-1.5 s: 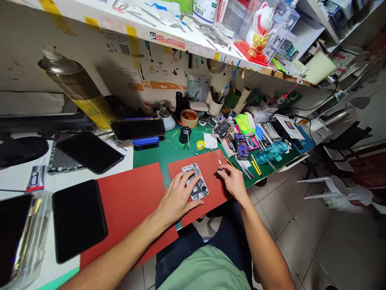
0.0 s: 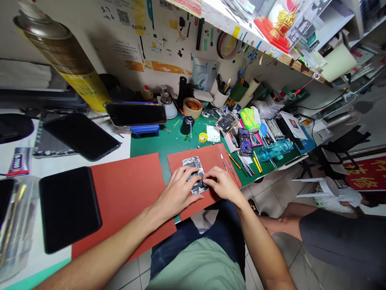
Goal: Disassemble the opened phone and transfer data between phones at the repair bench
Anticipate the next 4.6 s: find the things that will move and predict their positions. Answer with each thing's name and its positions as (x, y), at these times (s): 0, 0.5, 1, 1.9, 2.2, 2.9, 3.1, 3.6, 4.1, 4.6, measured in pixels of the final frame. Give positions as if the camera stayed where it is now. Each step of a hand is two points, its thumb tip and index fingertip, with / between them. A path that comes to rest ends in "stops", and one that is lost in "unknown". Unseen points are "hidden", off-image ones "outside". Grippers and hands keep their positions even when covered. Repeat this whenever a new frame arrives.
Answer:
left hand: (201, 194)/(202, 180) (201, 194)/(200, 184) (201, 192)/(201, 183) (201, 193)/(200, 186) (202, 192)/(201, 187) (202, 191)/(205, 188) stops

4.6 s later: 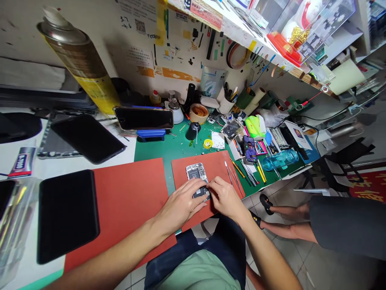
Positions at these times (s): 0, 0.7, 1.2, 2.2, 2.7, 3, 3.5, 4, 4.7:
right hand: (213, 190)/(204, 190) (212, 189)/(204, 190) (212, 189)/(204, 192) (210, 189)/(208, 183) (212, 192)/(208, 182) (213, 191)/(209, 182) (209, 193)/(207, 179) (254, 176)/(250, 176) (256, 177)/(255, 178)

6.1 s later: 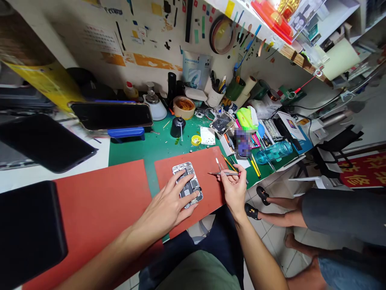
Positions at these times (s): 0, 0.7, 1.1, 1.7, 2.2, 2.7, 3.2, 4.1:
silver precision screwdriver with red cap: (224, 173) (220, 194) (216, 193) (212, 193) (213, 195) (212, 200) (210, 200) (216, 197)
right hand: (223, 173)/(233, 166) (216, 190)/(227, 181) (212, 189)/(222, 181) (210, 187)/(218, 182) (211, 192)/(220, 184) (209, 199)/(217, 190) (209, 202)/(215, 190) (216, 199)/(219, 188)

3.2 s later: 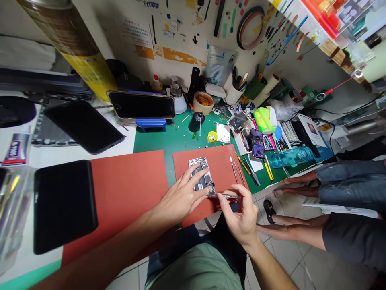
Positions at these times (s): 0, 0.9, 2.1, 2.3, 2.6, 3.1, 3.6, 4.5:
silver precision screwdriver with red cap: (225, 197) (231, 195) (227, 194) (225, 193) (226, 193) (225, 193) (227, 194) (232, 175)
right hand: (223, 198)/(230, 187) (230, 197)/(235, 186) (223, 194)/(223, 196) (225, 195)/(222, 195) (224, 196)/(222, 196) (224, 196)/(222, 194) (223, 195)/(223, 195) (230, 175)/(234, 174)

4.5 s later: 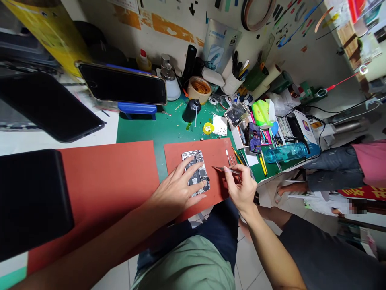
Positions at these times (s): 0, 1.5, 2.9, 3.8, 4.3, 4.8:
silver precision screwdriver with red cap: (228, 170) (225, 189) (217, 190) (216, 190) (216, 190) (212, 191)
right hand: (227, 171)/(230, 169) (220, 190)/(227, 187) (215, 194)/(216, 190) (215, 193)/(215, 190) (213, 193)/(213, 190) (210, 196)/(206, 193)

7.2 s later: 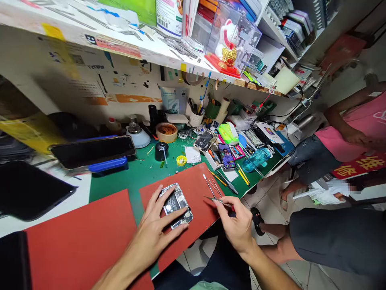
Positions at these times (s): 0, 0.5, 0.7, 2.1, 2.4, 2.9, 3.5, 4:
silver precision screwdriver with red cap: (220, 201) (202, 189) (197, 190) (205, 187) (204, 186) (195, 217) stops
left hand: (183, 220)/(187, 211) (175, 257)/(165, 281) outside (172, 237)/(176, 236) (171, 238)/(176, 236) (171, 239)/(174, 236) (170, 240)/(177, 238) (170, 240)/(177, 239)
right hand: (216, 205)/(217, 205) (202, 197)/(202, 192) (201, 200)/(201, 195) (204, 185)/(211, 176) (203, 185)/(211, 176) (196, 211)/(205, 198) (197, 215)/(207, 201) (196, 218)/(204, 204)

